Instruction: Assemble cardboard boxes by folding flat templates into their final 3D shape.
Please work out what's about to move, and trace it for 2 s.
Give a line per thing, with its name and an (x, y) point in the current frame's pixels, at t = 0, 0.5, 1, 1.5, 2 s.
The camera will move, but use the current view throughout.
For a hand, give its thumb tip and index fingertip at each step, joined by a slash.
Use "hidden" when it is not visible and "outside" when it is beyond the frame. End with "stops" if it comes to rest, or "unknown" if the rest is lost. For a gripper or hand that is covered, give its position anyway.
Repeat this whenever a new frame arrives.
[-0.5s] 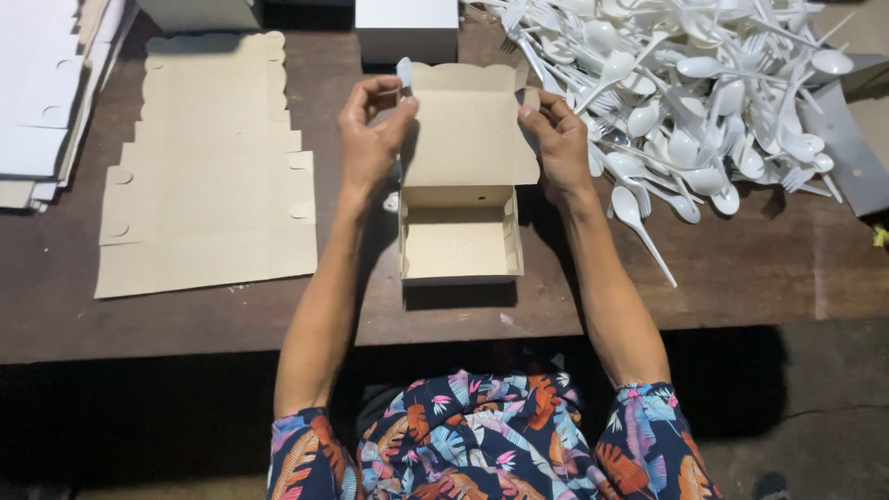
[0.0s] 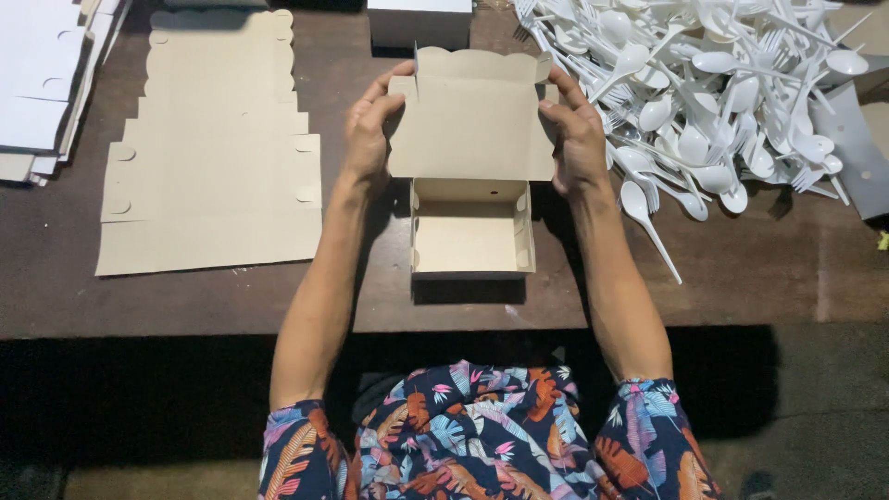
left hand: (404, 98)/(412, 69) (420, 111)/(422, 61) (417, 110)/(416, 72) (418, 110)/(422, 75) (523, 103)/(516, 99)
right hand: (542, 106)/(546, 70) (552, 87)/(547, 77) (539, 105)/(547, 83) (546, 88)/(554, 90) (543, 91)/(556, 88)

